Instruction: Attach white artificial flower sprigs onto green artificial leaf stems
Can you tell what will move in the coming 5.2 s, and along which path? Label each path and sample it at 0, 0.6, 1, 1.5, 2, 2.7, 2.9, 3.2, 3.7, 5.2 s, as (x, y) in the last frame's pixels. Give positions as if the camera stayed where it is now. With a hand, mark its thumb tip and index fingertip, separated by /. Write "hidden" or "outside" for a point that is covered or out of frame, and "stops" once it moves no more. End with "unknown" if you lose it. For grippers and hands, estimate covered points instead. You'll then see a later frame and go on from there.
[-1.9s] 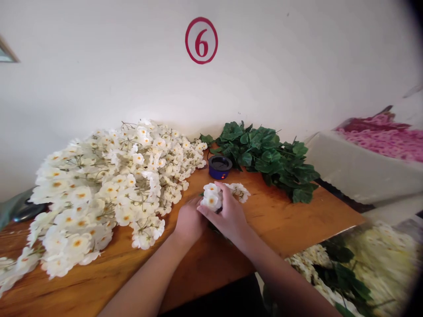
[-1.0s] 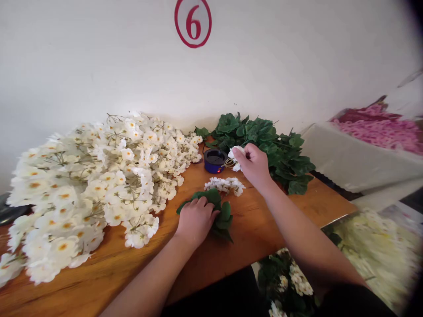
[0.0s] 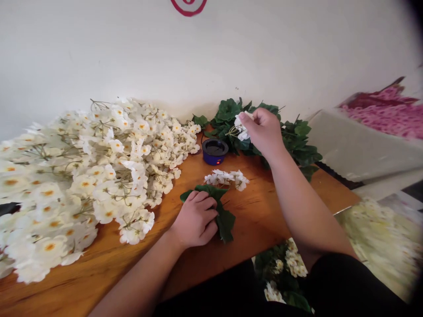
green leaf stem with white flowers: (215, 207) (213, 210) (212, 210) (212, 209) (212, 208) (205, 202) (205, 201) (205, 200) (206, 201) (207, 213)
white flower sprig: (242, 126) (219, 137) (215, 136) (213, 141) (227, 132) (237, 152) (232, 178) (230, 180) (229, 179) (230, 202)
left hand: (217, 219)/(214, 222) (218, 208)/(213, 211) (214, 205)/(212, 209) (212, 205)/(212, 207) (218, 204)/(213, 204) (207, 196)/(204, 205) (207, 197)/(204, 206) (208, 198)/(204, 207) (208, 199)/(205, 207) (214, 206)/(209, 216)
right hand: (240, 115)/(254, 128) (217, 137)/(223, 138) (217, 139)/(218, 136) (216, 143)/(215, 141) (228, 133)/(230, 131) (238, 149)/(242, 152) (232, 173)/(236, 174) (229, 177)/(235, 178) (230, 177)/(235, 178) (222, 204)/(225, 203)

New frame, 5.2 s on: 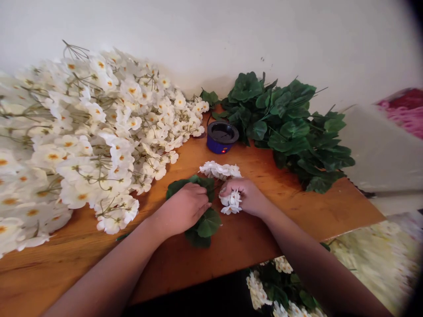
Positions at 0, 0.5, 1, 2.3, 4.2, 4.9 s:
green leaf stem with white flowers: (202, 210) (189, 185) (181, 192) (194, 201) (200, 215) (199, 213)
left hand: (211, 204)/(203, 214) (188, 173)/(185, 181) (184, 180)/(186, 184) (202, 195)/(182, 208) (193, 194)/(197, 183) (194, 194)/(193, 197)
right hand: (221, 202)/(224, 201) (253, 169)/(249, 162) (200, 196)/(194, 195) (214, 212)/(207, 214) (200, 165)/(205, 173) (195, 162)/(197, 169)

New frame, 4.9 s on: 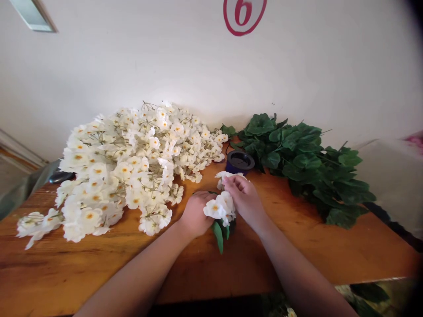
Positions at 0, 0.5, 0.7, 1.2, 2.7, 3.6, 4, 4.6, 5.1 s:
green leaf stem with white flowers: (222, 225) (221, 225) (221, 225) (222, 218) (222, 216) (220, 216) (222, 218) (229, 210) (229, 211)
white flower sprig: (220, 208) (223, 194) (226, 193) (239, 174) (240, 153) (248, 146) (255, 153) (248, 184) (246, 186)
right hand: (223, 180)/(223, 187) (214, 197)/(213, 189) (221, 194)/(221, 187) (242, 163)/(249, 177) (237, 144)/(242, 149) (249, 138)/(254, 144) (262, 140)/(266, 151) (249, 175)/(254, 186) (249, 177)/(254, 188)

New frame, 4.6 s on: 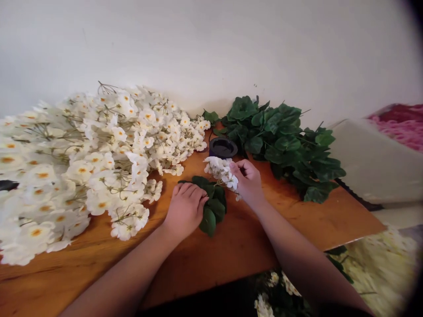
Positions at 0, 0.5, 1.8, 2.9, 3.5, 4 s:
green leaf stem with white flowers: (211, 203) (211, 204) (209, 206) (207, 189) (192, 181) (197, 187)
white flower sprig: (229, 174) (228, 177) (223, 189) hidden hidden hidden
left hand: (205, 197)/(205, 200) (205, 197)/(204, 202) (201, 201)/(201, 205) (196, 187)/(195, 188) (183, 186)/(180, 187) (176, 198)/(165, 202)
right hand: (230, 165)/(235, 175) (229, 167)/(236, 177) (224, 193)/(220, 194) (233, 174)/(235, 170) (179, 206)/(183, 214) (185, 214)/(190, 216)

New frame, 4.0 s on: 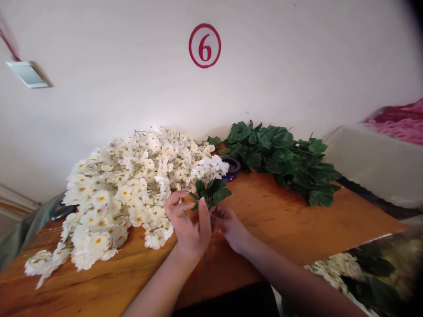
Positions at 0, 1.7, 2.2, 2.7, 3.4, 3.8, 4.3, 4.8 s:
green leaf stem with white flowers: (211, 193) (229, 219) (231, 218) (223, 223) (228, 208) (235, 211) (233, 211) (229, 201)
left hand: (199, 200)/(193, 201) (214, 228)/(221, 222) (217, 244)/(228, 240) (213, 214)/(207, 212) (207, 233)/(208, 239) (222, 251)/(228, 261) (220, 248)/(228, 261) (210, 236)/(213, 244)

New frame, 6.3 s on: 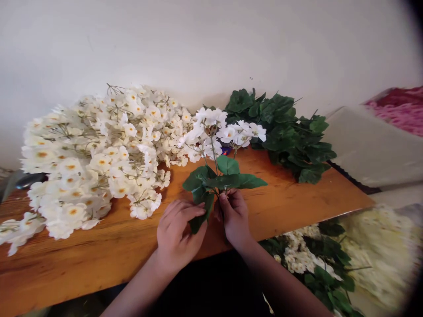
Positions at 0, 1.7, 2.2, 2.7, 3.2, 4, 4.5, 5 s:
green leaf stem with white flowers: (217, 183) (217, 195) (210, 198) (208, 208) (203, 196) (209, 196) stops
white flower sprig: hidden hidden hidden (137, 160) (196, 141) (221, 169) (218, 168) (219, 172)
left hand: (203, 217)/(205, 212) (213, 201)/(210, 207) (199, 199)/(198, 199) (206, 205)/(203, 198) (196, 189)/(195, 191) (202, 181)/(208, 163) (206, 179)/(212, 172) (216, 168)/(225, 154)
right hand: (221, 193)/(226, 198) (221, 207)/(220, 203) (197, 232)/(200, 238) (146, 168)/(132, 163) (199, 136)/(202, 138) (214, 164)/(211, 162) (223, 156)/(209, 143) (221, 157)/(207, 157)

